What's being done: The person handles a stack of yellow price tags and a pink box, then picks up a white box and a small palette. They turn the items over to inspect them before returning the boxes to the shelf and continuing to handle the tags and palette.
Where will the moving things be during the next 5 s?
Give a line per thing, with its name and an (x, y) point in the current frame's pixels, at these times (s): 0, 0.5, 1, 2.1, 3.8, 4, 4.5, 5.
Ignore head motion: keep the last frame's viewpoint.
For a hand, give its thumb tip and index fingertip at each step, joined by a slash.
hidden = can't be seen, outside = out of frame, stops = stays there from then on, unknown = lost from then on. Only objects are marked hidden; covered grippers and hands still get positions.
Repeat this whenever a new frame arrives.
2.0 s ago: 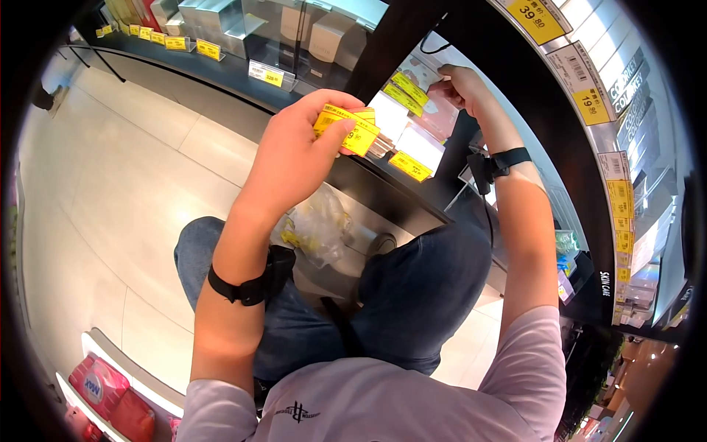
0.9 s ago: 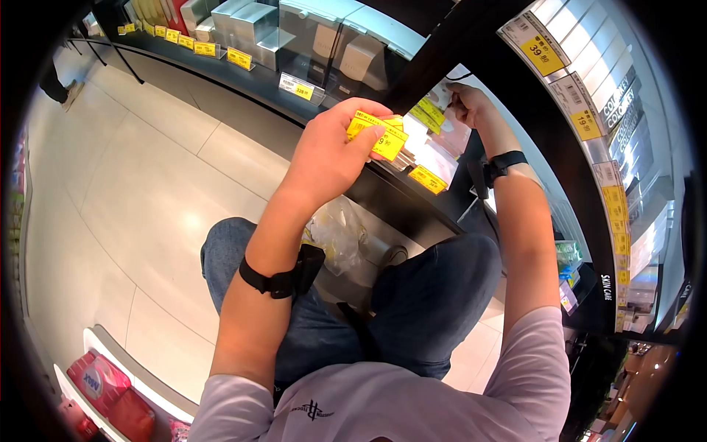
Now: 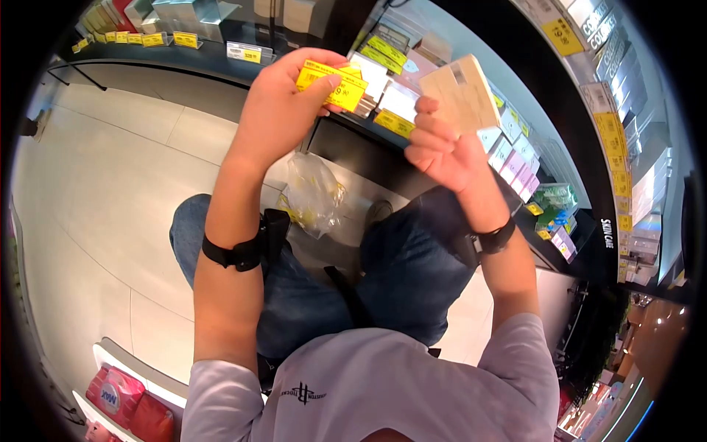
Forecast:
stack of yellow price tags: (333, 85) (353, 99) (360, 109) (336, 96) hidden (341, 101) (343, 101) (371, 91)
flat white cosmetics box: (460, 97) (440, 180) (448, 186) (406, 28) (429, 69) stops
Pink Bear eyeshadow palette: hidden hidden hidden hidden (393, 38) (397, 38) (420, 52) (456, 77)
left hand: (336, 74)/(344, 62) (361, 90)/(368, 78) (370, 98)/(374, 92) (338, 87)/(344, 79) unknown
right hand: (446, 97)/(440, 105) (435, 136)/(429, 155) (454, 147)/(434, 166) (417, 28)/(419, 11) (408, 29)/(412, 34) (408, 23)/(411, 34) (451, 25)/(460, 20) (441, 69)/(449, 91)

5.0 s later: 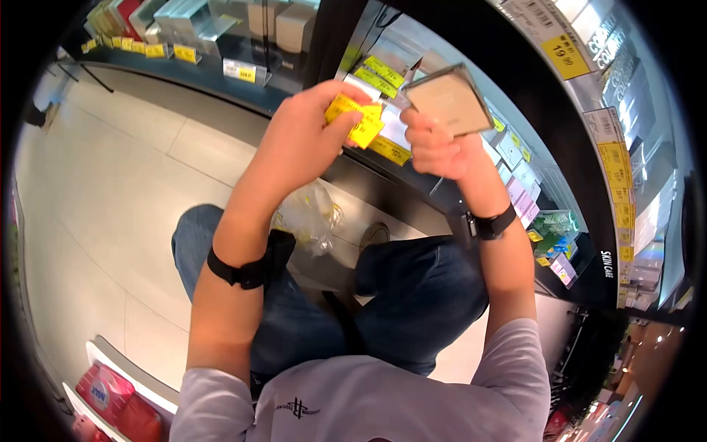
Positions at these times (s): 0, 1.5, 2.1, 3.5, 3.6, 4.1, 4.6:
stack of yellow price tags: (356, 119) (358, 112) (351, 104) (337, 114) (345, 110) (333, 135) (293, 115)
Pink Bear eyeshadow palette: (449, 103) (379, 174) (358, 172) (290, 188) (294, 169) (357, 91) (346, 137)
left hand: (356, 111)/(365, 102) (361, 108)/(364, 98) (370, 110)/(369, 96) (337, 107)/(342, 95) (334, 107)/(339, 93) (324, 118)/(325, 101) (314, 115)/(315, 98)
right hand: (433, 94)/(440, 118) (405, 192)/(401, 172) (406, 212)/(389, 202) (324, 250)/(308, 250) (344, 219)/(335, 213) (364, 118)/(361, 117) (377, 156)/(333, 146)

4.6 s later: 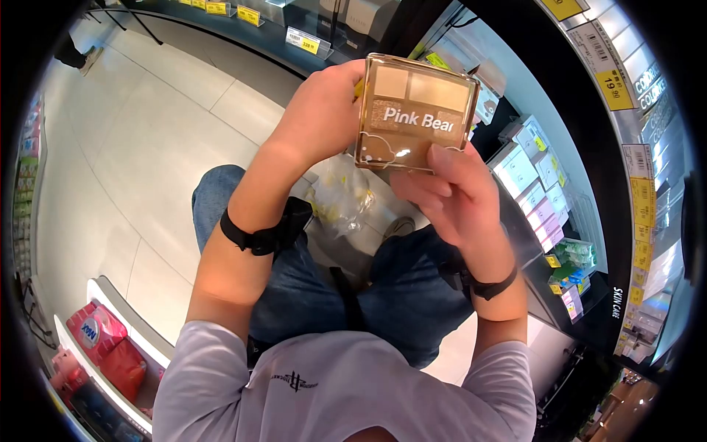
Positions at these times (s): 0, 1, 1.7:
stack of yellow price tags: (360, 88) (377, 102) (379, 104)
Pink Bear eyeshadow palette: (416, 115) (437, 113) (445, 111)
right hand: (442, 138)/(402, 121) (418, 123)/(423, 146) (421, 124)/(424, 136)

